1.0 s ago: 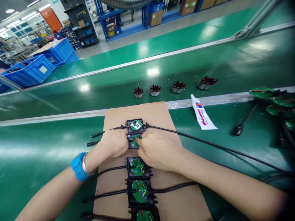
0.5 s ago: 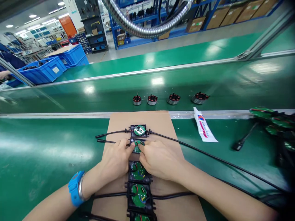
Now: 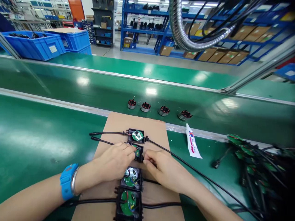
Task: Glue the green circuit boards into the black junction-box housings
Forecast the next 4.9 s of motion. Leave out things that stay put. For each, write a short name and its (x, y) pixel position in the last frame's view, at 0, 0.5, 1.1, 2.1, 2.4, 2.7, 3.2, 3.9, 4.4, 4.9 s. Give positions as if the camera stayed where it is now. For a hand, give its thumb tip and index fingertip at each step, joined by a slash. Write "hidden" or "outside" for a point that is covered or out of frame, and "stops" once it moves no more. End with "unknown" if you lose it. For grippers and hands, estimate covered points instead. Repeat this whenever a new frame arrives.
black housing with green board and cables: (136, 153) (137, 152) (137, 152) (133, 160) stops
left hand: (127, 161)/(133, 159) (128, 162)/(137, 158) (125, 163)/(140, 155) (121, 132)/(121, 134) (126, 135)/(125, 136) (127, 135)/(126, 136) (127, 134)/(126, 137) (123, 135)/(126, 132) (123, 137)/(131, 136) (128, 144)/(132, 144)
right hand: (147, 161)/(149, 167) (149, 157)/(148, 164) (148, 154)/(145, 156) (157, 143)/(151, 137) (150, 145)/(146, 148) (147, 144)/(143, 144) (142, 145)/(138, 144) (141, 145)/(138, 143) (148, 149)/(138, 136) (146, 142)/(143, 143)

